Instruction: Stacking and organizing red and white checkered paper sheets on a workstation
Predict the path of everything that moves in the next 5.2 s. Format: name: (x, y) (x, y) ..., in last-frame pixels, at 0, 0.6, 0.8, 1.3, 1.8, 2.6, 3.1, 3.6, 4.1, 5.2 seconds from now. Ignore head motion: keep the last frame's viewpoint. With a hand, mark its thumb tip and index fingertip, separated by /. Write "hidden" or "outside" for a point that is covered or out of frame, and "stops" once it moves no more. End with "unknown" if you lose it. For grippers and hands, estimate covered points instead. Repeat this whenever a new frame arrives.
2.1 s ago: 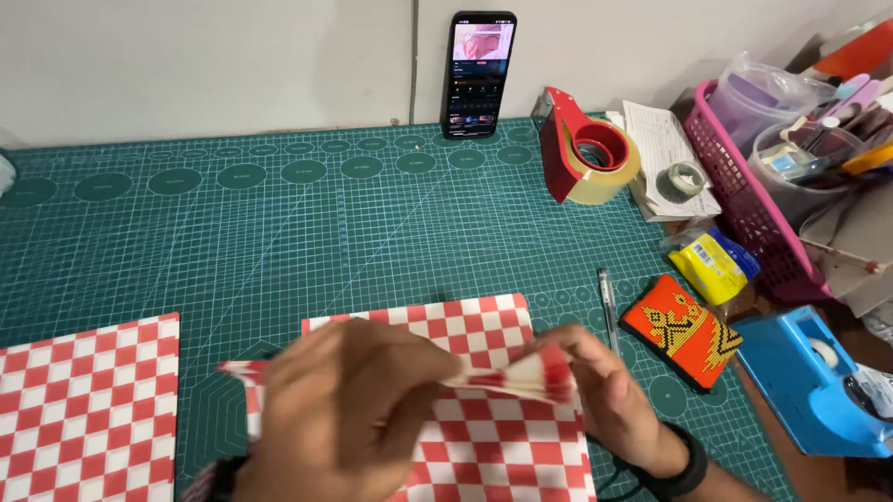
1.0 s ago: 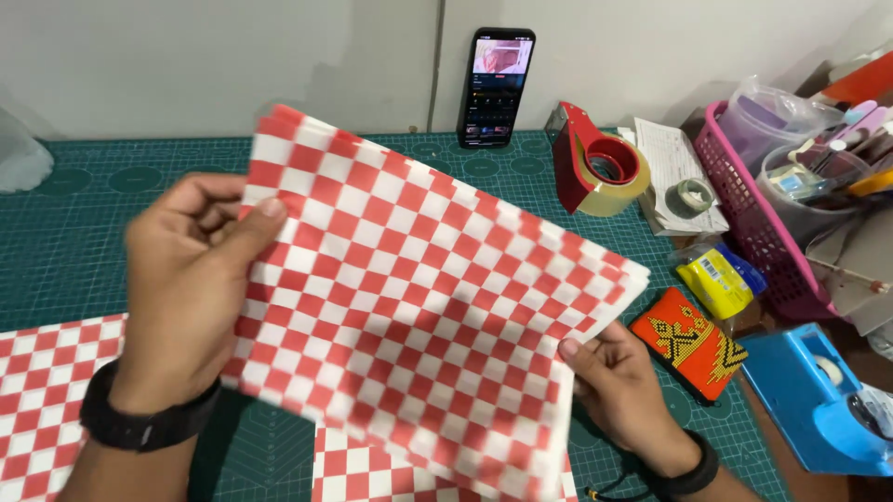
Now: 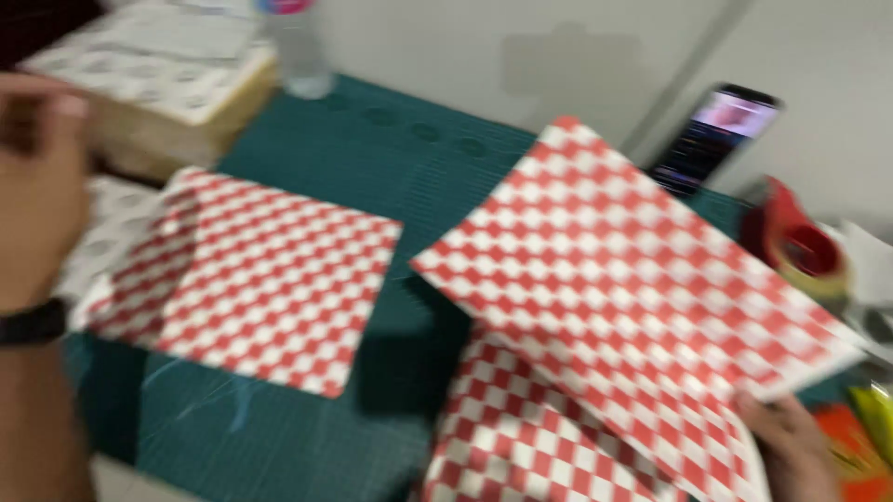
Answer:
red and white checkered paper sheets: (628, 293) (525, 274) (423, 256) (311, 258) (387, 260) (593, 233) (570, 222) (537, 206) (371, 360) (205, 427)
thin stack of red and white checkered paper: (251, 279) (251, 279) (251, 279) (251, 279) (220, 231) (271, 253) (245, 261) (275, 401) (224, 424) (347, 285)
left hand: (63, 103)/(64, 97) (148, 224)/(158, 226) (149, 219)/(161, 216) (125, 206)/(139, 198) (231, 260)/(234, 227) (134, 224)/(133, 234) (68, 281)/(70, 291) outside outside outside
right hand: (738, 401)/(733, 378) (646, 332)/(637, 304) (541, 289)/(537, 260) (425, 254)/(420, 222) (530, 273)/(519, 241) (740, 275)/(739, 297) unknown

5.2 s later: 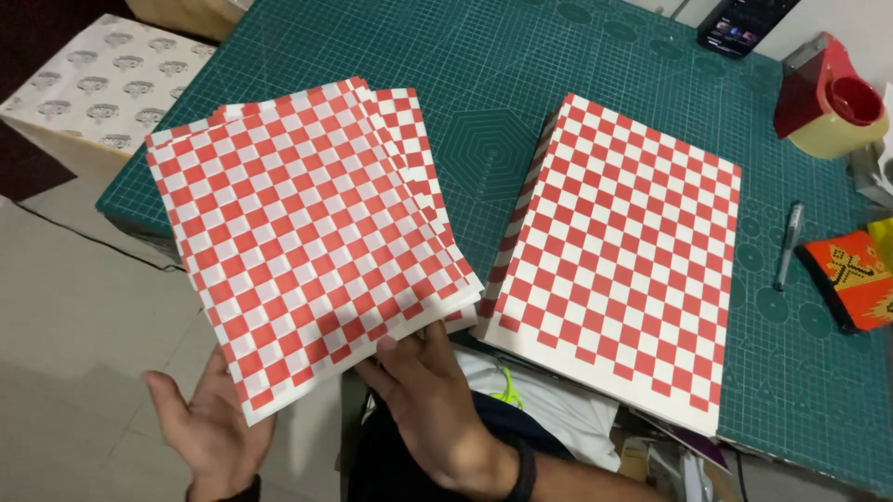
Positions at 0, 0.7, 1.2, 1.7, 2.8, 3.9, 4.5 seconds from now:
red and white checkered paper sheets: (307, 237) (278, 308) (257, 363) outside (569, 36) outside (574, 43)
left hand: (161, 368)/(242, 329) (272, 431)/(246, 433) unknown
right hand: (386, 344)/(395, 295) (384, 358)/(382, 332) (436, 382)/(420, 349) outside (679, 24)/(665, 37) (695, 14)/outside (656, 53)/(684, 11)

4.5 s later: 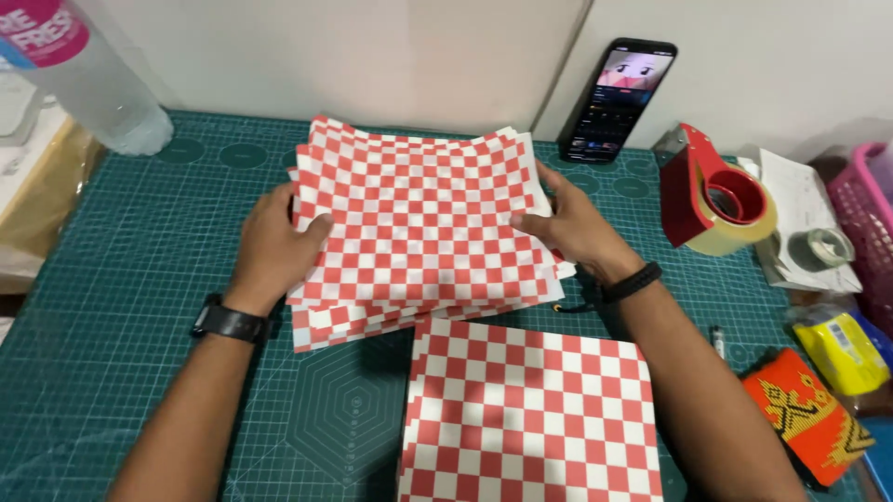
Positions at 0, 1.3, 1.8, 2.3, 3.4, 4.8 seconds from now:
red and white checkered paper sheets: (423, 226) (419, 218) (423, 218) (429, 219) (468, 110) (456, 150)
left hand: (330, 219)/(306, 191) (290, 165)/(293, 163) (305, 178)/(305, 163) (318, 185)/(313, 157) (327, 133)/(319, 110) (340, 147)/(314, 107)
right hand: (511, 222)/(528, 158) (515, 221)/(526, 162) (510, 217)/(533, 163) (518, 205)/(523, 195) (561, 158)/(579, 123) (580, 149)/(593, 117)

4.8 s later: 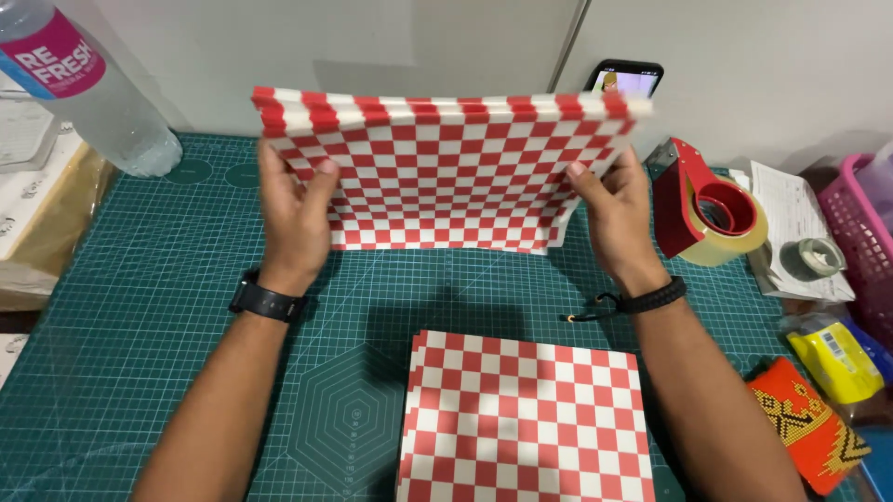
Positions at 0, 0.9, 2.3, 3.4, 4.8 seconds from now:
red and white checkered paper sheets: (449, 170) (457, 175) (398, 196) (478, 163) (480, 189)
left hand: (340, 170)/(315, 133) (345, 169)/(317, 151) (303, 150)/(246, 118) (357, 169)/(283, 144) (358, 202)/(338, 171)
right hand: (568, 167)/(580, 137) (579, 160)/(604, 144) (507, 157)/(517, 136) (589, 208)/(599, 179) (591, 200)/(606, 168)

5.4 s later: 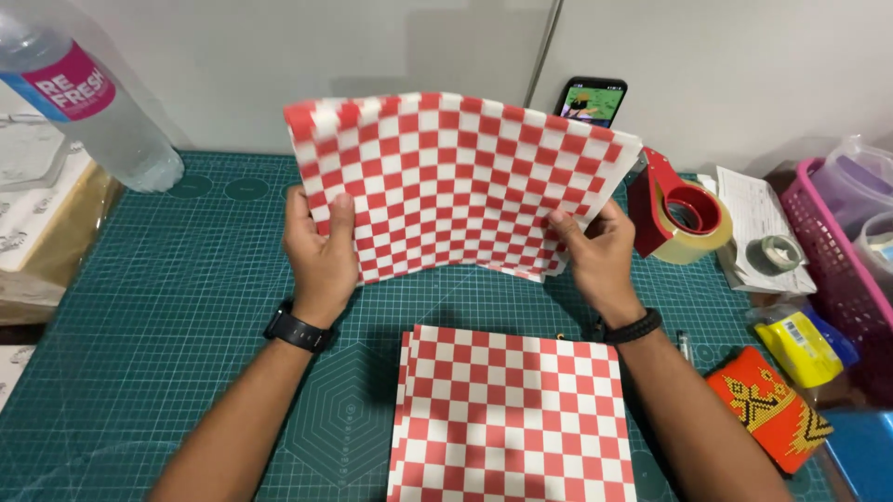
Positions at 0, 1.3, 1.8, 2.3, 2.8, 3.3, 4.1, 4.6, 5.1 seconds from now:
red and white checkered paper sheets: (453, 188) (459, 190) (465, 180) (449, 189) (329, 321) (503, 447) (522, 441) (516, 442) (524, 456)
left hand: (340, 195)/(335, 192) (352, 207)/(329, 190) (352, 205)/(327, 175) (321, 188)/(313, 179) (195, 318)/(191, 300) (373, 418)/(376, 394) outside outside outside
right hand: (549, 205)/(564, 194) (555, 213)/(567, 186) (566, 211)/(591, 176) (558, 203)/(583, 165) (452, 243)/(463, 188) (618, 404)/(631, 315) (630, 412)/(630, 359) (643, 410)/(634, 368) (669, 410)/(667, 357)

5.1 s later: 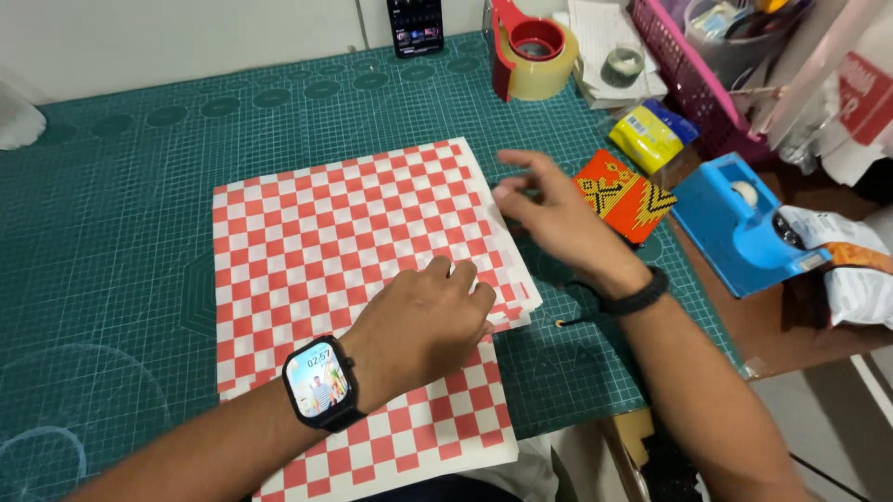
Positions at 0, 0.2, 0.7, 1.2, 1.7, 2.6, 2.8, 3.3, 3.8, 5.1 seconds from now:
red and white checkered paper sheets: (360, 254) (358, 262) (356, 258) (358, 257) (366, 258) (370, 267) (375, 269) (368, 273) (381, 267) (361, 270)
left hand: (480, 318)/(466, 306) (473, 318)/(464, 312) (468, 305)/(459, 303) (451, 282)/(445, 292) (411, 221)/(399, 228) (484, 276)/(469, 260) (502, 305)/(490, 284) (500, 324)/(490, 305) (335, 260)/(326, 247) (209, 228)/(227, 225)
right hand: (496, 196)/(499, 158) (542, 189)/(541, 148) (563, 292)/(564, 272) (519, 321)/(512, 314) (530, 312)/(528, 304) (531, 312)/(529, 305) (533, 312)/(530, 291) (542, 320)/(535, 304) (536, 209)/(532, 200) (445, 219)/(449, 211)

